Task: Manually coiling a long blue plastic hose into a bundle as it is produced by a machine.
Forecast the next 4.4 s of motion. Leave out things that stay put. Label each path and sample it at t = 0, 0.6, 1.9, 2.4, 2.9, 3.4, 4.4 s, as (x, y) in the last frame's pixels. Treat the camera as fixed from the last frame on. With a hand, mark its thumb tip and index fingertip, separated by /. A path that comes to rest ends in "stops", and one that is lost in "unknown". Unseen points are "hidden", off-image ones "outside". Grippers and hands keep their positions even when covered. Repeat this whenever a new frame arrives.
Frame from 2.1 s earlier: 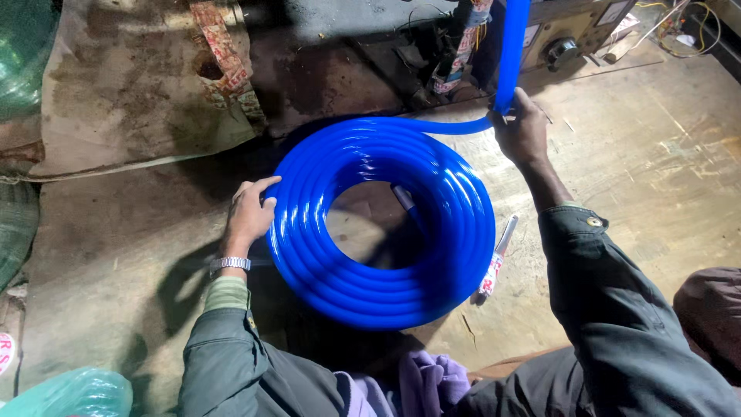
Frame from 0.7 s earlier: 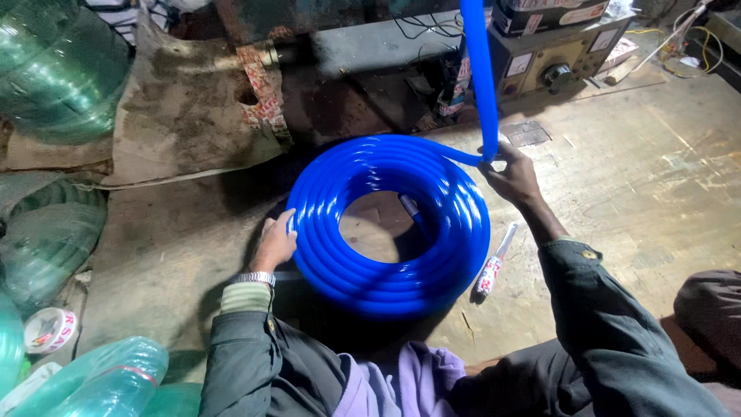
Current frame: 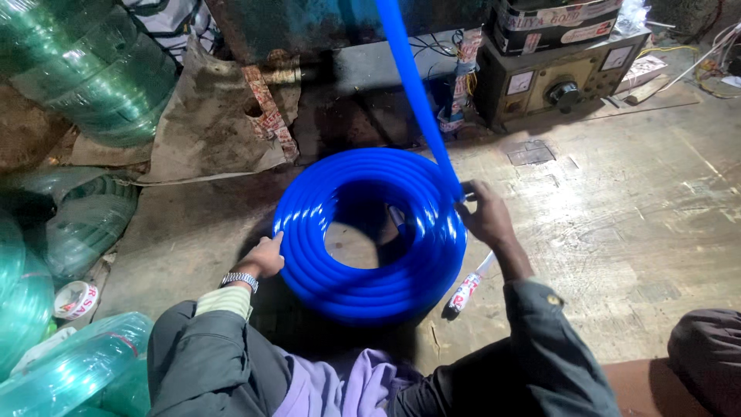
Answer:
large coil of blue hose: (370, 235) (354, 235) (347, 233) (345, 233) (345, 235) (339, 235) (356, 239)
knife with red and white taped handle: (470, 285) (470, 285) (470, 285) (473, 259) (411, 275) (405, 201) (432, 260)
left hand: (281, 256)/(280, 232) (411, 199)/(418, 178) (431, 181)/(423, 183) (410, 186)/(399, 198) (394, 161)/(394, 187) (396, 177)/(401, 201) (430, 226)/(436, 208)
right hand: (454, 206)/(456, 189) (418, 217)/(418, 201) (445, 220)/(455, 197) (450, 271)/(473, 275) (404, 276)/(405, 282) (401, 215)/(401, 232) (417, 275)/(409, 290)

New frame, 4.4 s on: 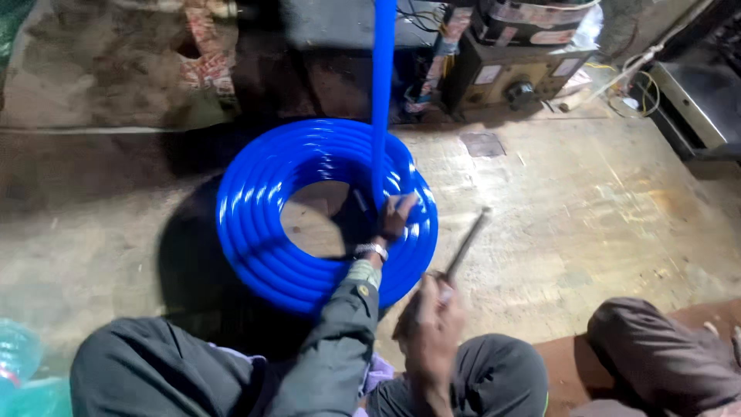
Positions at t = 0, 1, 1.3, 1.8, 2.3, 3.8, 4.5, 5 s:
loose length of blue hose: (383, 116) (265, 137) (295, 146) (297, 145) (281, 148) (316, 157) (317, 149) (221, 127)
knife with red and white taped handle: (455, 264) (371, 295) (397, 302) (444, 279) (425, 224) (414, 222) stops
silver metal hose plug: (360, 200) (360, 200) (360, 200) (360, 200) (360, 200) hidden (363, 228) (442, 247)
left hand: (410, 212)/(418, 194) (300, 185)/(314, 179) (320, 202)/(334, 193) (318, 198)/(335, 189) (313, 197)/(332, 186) (366, 238)/(366, 191) (377, 242)/(367, 235) (52, 72)/(65, 60)
right hand: (427, 276)/(417, 291) (391, 308)/(386, 299) (391, 318)/(395, 307) (435, 276)/(443, 280) (418, 215)/(425, 210) (364, 187)/(369, 183) (393, 178)/(400, 206) (429, 203)/(423, 236)

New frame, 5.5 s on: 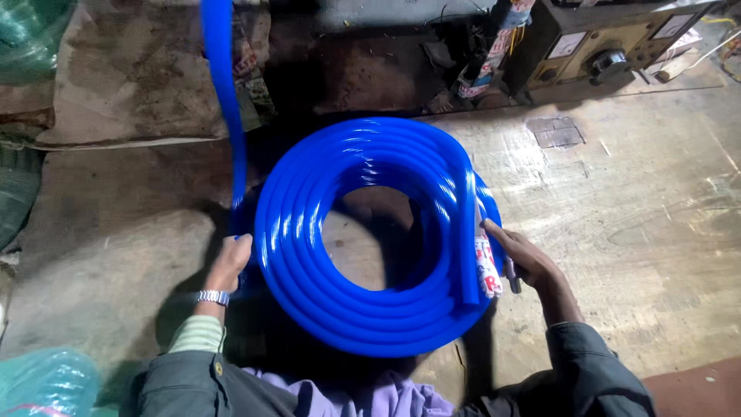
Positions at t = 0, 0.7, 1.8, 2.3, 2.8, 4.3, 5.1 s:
large coil of blue hose: (377, 236) (557, 218) outside stops
loose length of blue hose: (237, 156) (323, 167) (323, 105) (267, 171) (254, 155) (290, 151) (298, 155)
knife with red and white taped handle: (485, 253) (684, 233) hidden hidden hidden hidden hidden
silver metal hose plug: (512, 275) (695, 296) (486, 228) (268, 107) (257, 62) (314, 220) (452, 207)
left hand: (248, 238)/(255, 251) (430, 196)/(427, 206) (353, 186)/(346, 176) (273, 195)/(295, 205) (238, 176)/(259, 200) (284, 170)/(295, 191) (380, 226)/(389, 221)
right hand: (472, 213)/(474, 243) (665, 222)/(656, 237) (457, 231)/(450, 214) (252, 111)/(262, 93) (259, 66)/(256, 52) (315, 230)/(311, 224) (443, 201)/(442, 212)

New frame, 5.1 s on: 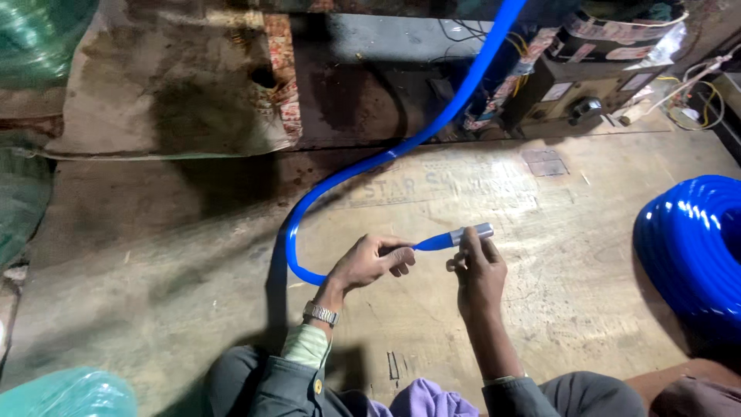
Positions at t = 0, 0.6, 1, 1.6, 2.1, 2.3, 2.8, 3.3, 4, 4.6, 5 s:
loose length of blue hose: (330, 182) (335, 202) (358, 218) (352, 213) (361, 217) (357, 213) (409, 245) (417, 248) (432, 251) (415, 254) (413, 254)
silver metal hose plug: (472, 234) (525, 265) (477, 229) (423, 212) (424, 213) (424, 213) (424, 213) (424, 213) (439, 215) stops
left hand: (411, 251)/(415, 247) (403, 297)/(381, 293) (398, 312)/(395, 294) (370, 257)/(366, 243) (365, 261)/(364, 245) (362, 262)/(361, 247) (373, 248)/(374, 234) (364, 248)/(364, 232) (453, 301)/(458, 280) (410, 300)/(418, 292) (399, 283)/(397, 285)
right hand: (467, 228)/(465, 239) (494, 262)/(503, 260) (469, 250)/(474, 242) (436, 227)/(438, 205) (484, 39)/(491, 33) (477, 172)/(473, 166) (529, 304)/(535, 278) (460, 318)/(451, 296) (461, 293)/(453, 275) (449, 252)/(458, 244) (447, 252)/(457, 247)

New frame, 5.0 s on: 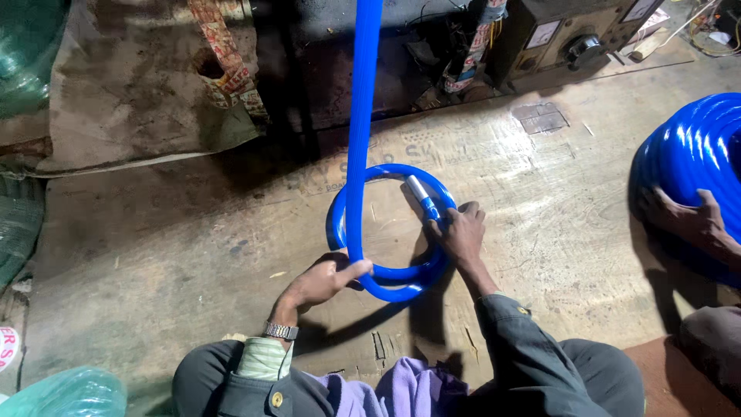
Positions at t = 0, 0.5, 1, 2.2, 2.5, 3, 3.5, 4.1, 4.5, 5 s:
silver metal hose plug: (417, 189) (428, 197) (428, 198) (420, 202) stops
left hand: (365, 264)/(368, 266) (362, 268)/(364, 263) (348, 231)/(344, 247) (339, 249)/(324, 245) (335, 244)/(320, 243) (330, 235)/(316, 239) (333, 235)/(310, 228) (321, 223)/(307, 219) (321, 223)/(311, 217) (319, 233)/(310, 223)

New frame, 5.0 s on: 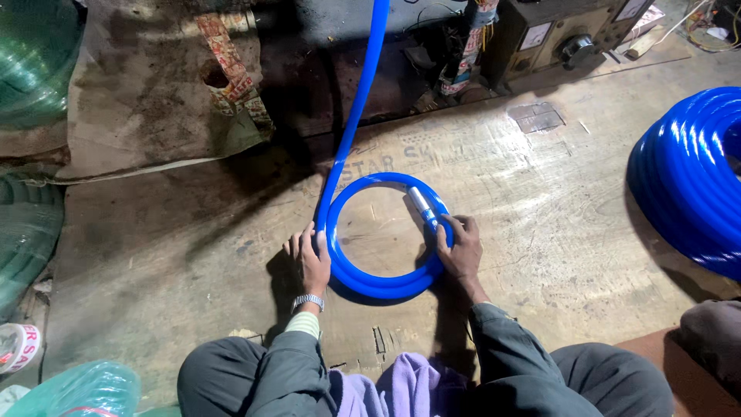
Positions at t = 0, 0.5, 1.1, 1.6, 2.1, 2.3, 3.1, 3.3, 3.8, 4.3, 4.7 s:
left hand: (322, 231)/(314, 221) (326, 254)/(320, 234) (329, 253)/(318, 234) (326, 252)/(317, 234) (322, 255)/(321, 234) stops
right hand: (439, 227)/(442, 215) (441, 226)/(449, 215) (440, 226)/(450, 219) (421, 136)/(429, 122) (407, 65)/(404, 64) (432, 128)/(435, 113) (464, 184)/(475, 171) (462, 194)/(473, 182) (459, 202)/(468, 192) (469, 217)/(472, 199) (468, 233)/(471, 221)

